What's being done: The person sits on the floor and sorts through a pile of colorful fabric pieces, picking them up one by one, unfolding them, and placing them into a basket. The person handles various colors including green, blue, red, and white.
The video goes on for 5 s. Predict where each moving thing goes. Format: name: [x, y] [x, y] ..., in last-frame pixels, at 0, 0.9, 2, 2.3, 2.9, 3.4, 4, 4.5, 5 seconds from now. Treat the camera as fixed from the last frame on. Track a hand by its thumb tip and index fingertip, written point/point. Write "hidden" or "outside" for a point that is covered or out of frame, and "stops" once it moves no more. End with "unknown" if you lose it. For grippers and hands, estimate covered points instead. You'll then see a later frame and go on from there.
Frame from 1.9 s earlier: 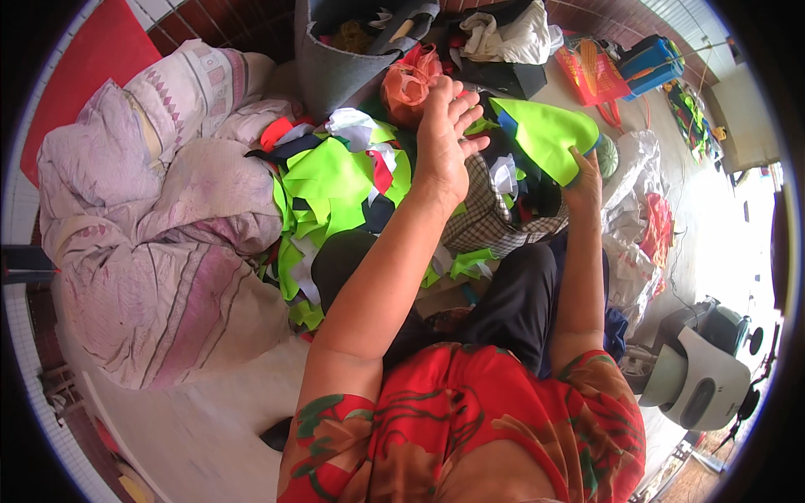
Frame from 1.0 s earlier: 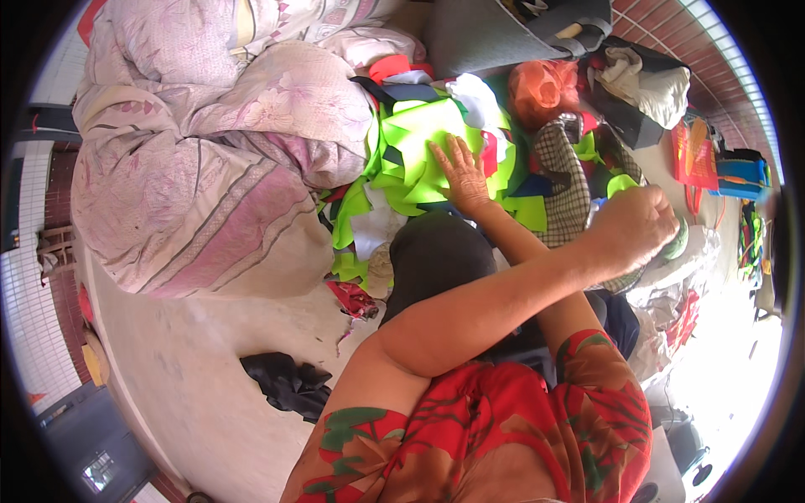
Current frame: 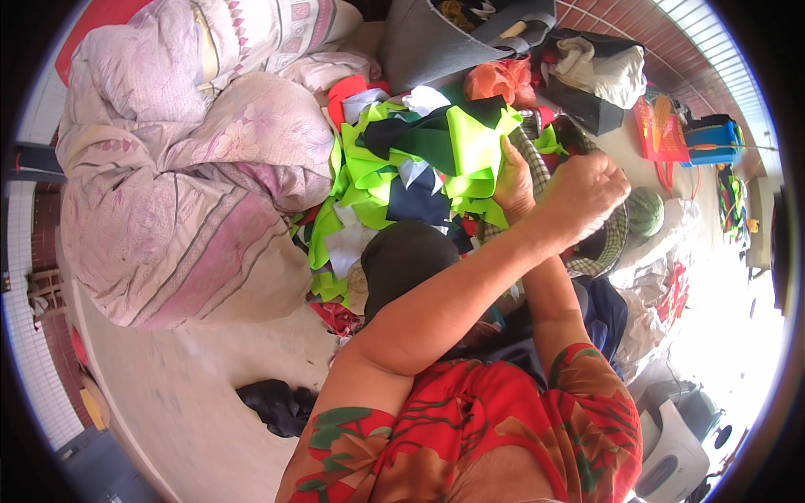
neon green fabric pieces: [478, 153] [589, 145] [606, 130] [602, 142] [657, 194] [644, 136] [655, 213] [631, 206] [602, 210]
left hand: [624, 184]/[620, 189] [579, 100]/[566, 98] [575, 105]/[575, 100] [579, 99]/[579, 100] [624, 148]/[618, 157] [543, 55]/[572, 64] [603, 234]/[618, 189] [535, 73]/[532, 67] [608, 187]/[599, 178]
right hand: [506, 138]/[478, 130] [615, 147]/[596, 118] [553, 188]/[594, 155] [592, 189]/[588, 161] [602, 195]/[592, 156] [643, 220]/[620, 173] [636, 237]/[610, 183] [625, 212]/[621, 191] [560, 204]/[568, 191]

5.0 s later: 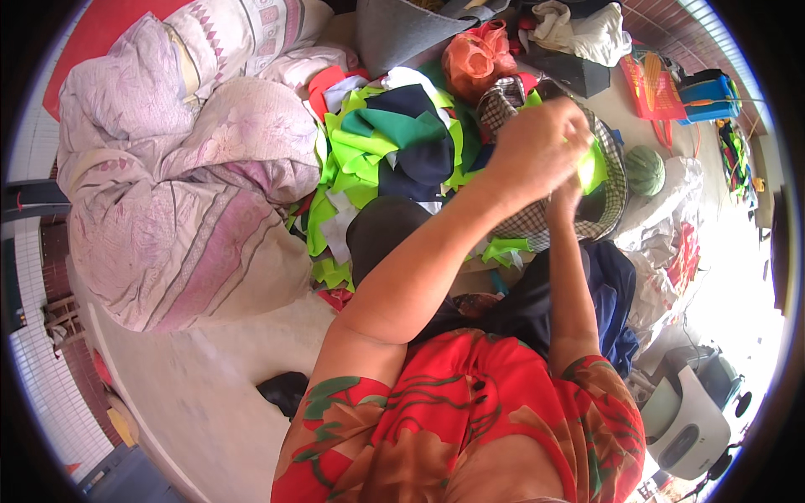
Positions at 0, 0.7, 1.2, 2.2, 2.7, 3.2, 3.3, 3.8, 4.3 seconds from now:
dark green and navy fabric bunch: [405, 128] [389, 131] [474, 118] [543, 105] [514, 94] [521, 90] [527, 86] [545, 94] [579, 107]
left hand: [587, 137]/[578, 130] [600, 189]/[589, 173] [590, 151]/[581, 138] [484, 18]/[503, 29] [445, 11]/[456, 14] [450, 12]/[456, 13] [447, 13]/[458, 9] [456, 13]/[480, 6] [626, 165]/[607, 126]
right hand: [553, 167]/[561, 154] [426, 148]/[426, 131] [511, 114]/[492, 100] [575, 138]/[511, 122] [560, 172]/[554, 137] [589, 155]/[600, 140] [605, 156]/[616, 142] [640, 166]/[653, 154] [609, 167]/[580, 113]

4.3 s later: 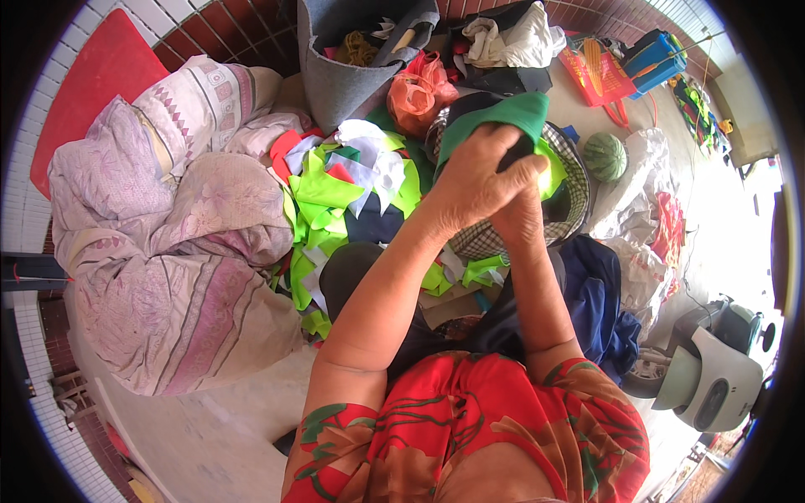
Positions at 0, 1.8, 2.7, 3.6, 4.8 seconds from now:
dark green and navy fabric bunch: [503, 119] [523, 170] [523, 170] hidden hidden
navy, neon green and white fabric bunch: [352, 176] [355, 180] [401, 116] [500, 179] [496, 187]
left hand: [543, 162]/[525, 130] [348, 206]/[330, 168] [367, 81]/[365, 69] [512, 159]/[499, 123] [488, 133]/[478, 105]
right hand: [536, 168]/[504, 125] [543, 287]/[549, 264] [533, 282]/[546, 255] [526, 183]/[528, 160] [539, 188]/[538, 160]

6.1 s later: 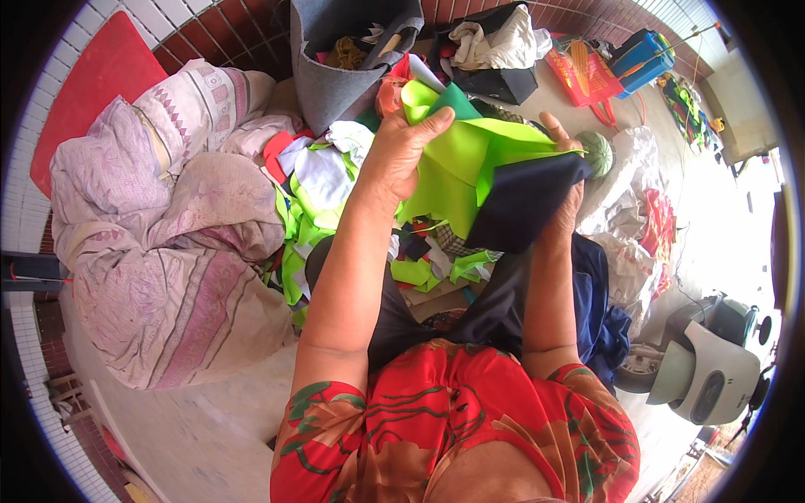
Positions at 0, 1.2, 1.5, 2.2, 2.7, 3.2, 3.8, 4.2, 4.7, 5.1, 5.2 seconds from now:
navy, neon green and white fabric bunch: [491, 176] [479, 173] [510, 193] [476, 194] [593, 95] [523, 154] stops
long neon green fabric strip: hidden hidden hidden hidden hidden hidden [335, 213] [335, 213] [337, 185] [397, 127] [438, 121]
white fabric pieces: [323, 175] [323, 175] [323, 175] [323, 175] [323, 175] [323, 175] [323, 175] [323, 175] [339, 150] [400, 90] [405, 97]
left hand: [452, 109]/[452, 100] [430, 89]/[443, 88] [413, 80]/[425, 78] [477, 143]/[481, 136] [440, 104]/[439, 104] [420, 94]/[423, 95] [486, 145]/[481, 150] [490, 148]/[486, 150] [478, 136]/[474, 140] [434, 117]/[429, 113] [413, 108]/[404, 101]
right hand: [568, 147]/[549, 125] [519, 171]/[529, 162] [562, 158]/[549, 145] [501, 165]/[501, 144] [628, 86]/[630, 71] [449, 200]/[449, 187] [414, 205]/[415, 199] [339, 203]/[330, 189] [347, 167]/[339, 164] [440, 117]/[419, 110] [457, 112]/[435, 102]

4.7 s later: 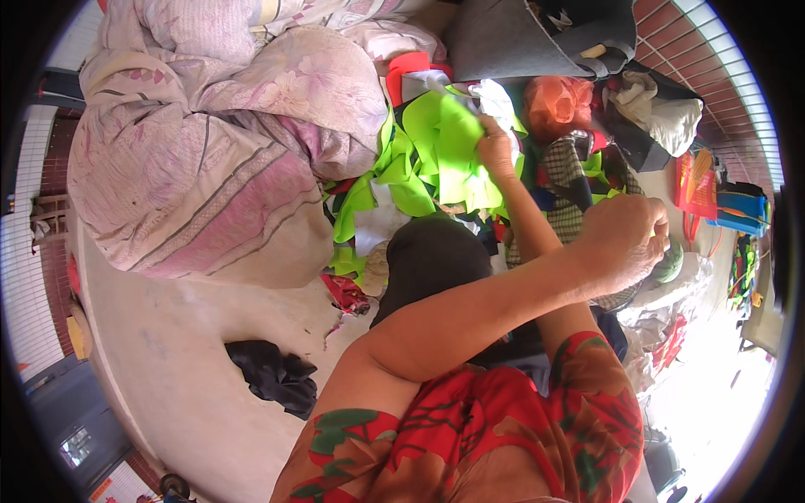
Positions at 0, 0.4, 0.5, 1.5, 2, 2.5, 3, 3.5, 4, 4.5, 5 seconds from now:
long neon green fabric strip: [455, 145] [572, 143] [617, 174] [628, 240] [632, 230] [626, 233] [652, 261] [631, 268] [567, 283] [528, 309] [694, 266]
white fabric pieces: [475, 111] [595, 110] [599, 121] [619, 305] [623, 288] [647, 189] [662, 187] [676, 179] [661, 192] [665, 241] [720, 223]
left hand: [662, 239]/[654, 236] [644, 190]/[637, 177] [635, 167]/[627, 148] [652, 193]/[646, 174] [638, 192]/[627, 171] [627, 124]/[618, 120] [627, 94]/[617, 92] [543, 43]/[584, 58] [508, 54]/[598, 59] [518, 50]/[616, 58] [512, 30]/[585, 54]
right hand: [472, 132]/[466, 123] [610, 162]/[593, 138] [632, 174]/[615, 146] [641, 215]/[627, 185] [655, 213]/[644, 183] [676, 228]/[659, 207] [657, 236]/[654, 196] [614, 225]/[638, 219] [548, 242]/[564, 233] [523, 275]/[526, 271] [750, 251]/[762, 242]

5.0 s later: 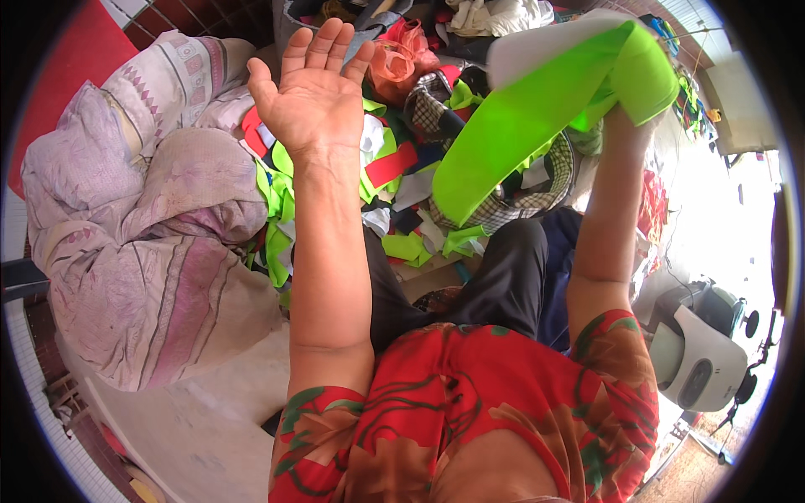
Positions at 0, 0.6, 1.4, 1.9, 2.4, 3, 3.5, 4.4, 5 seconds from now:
white fabric pieces: [535, 48] [515, 81] [433, 111] [433, 111] [433, 111] [433, 111] [433, 111] [433, 111] hidden
neon green fabric scrap: [281, 152] [281, 152] [281, 152] [237, 189] [213, 182] [273, 169] [228, 194] [248, 211] [395, 101]
left hand: [247, 68]/[306, 36] [270, 46]/[316, 34] [508, 110]/[495, 118] [505, 108]/[495, 116] [505, 108]/[493, 115] [502, 108]/[493, 117] [504, 110]/[493, 116] [502, 110]/[491, 120] [500, 109]/[485, 115]
right hand: [611, 48]/[619, 30] [572, 96]/[577, 83] [346, 167]/[361, 155] [348, 191]/[349, 190] [317, 157]/[311, 150] [365, 142]/[377, 137] [348, 188]/[335, 183] [359, 209]/[355, 205] [446, 91]/[450, 66]

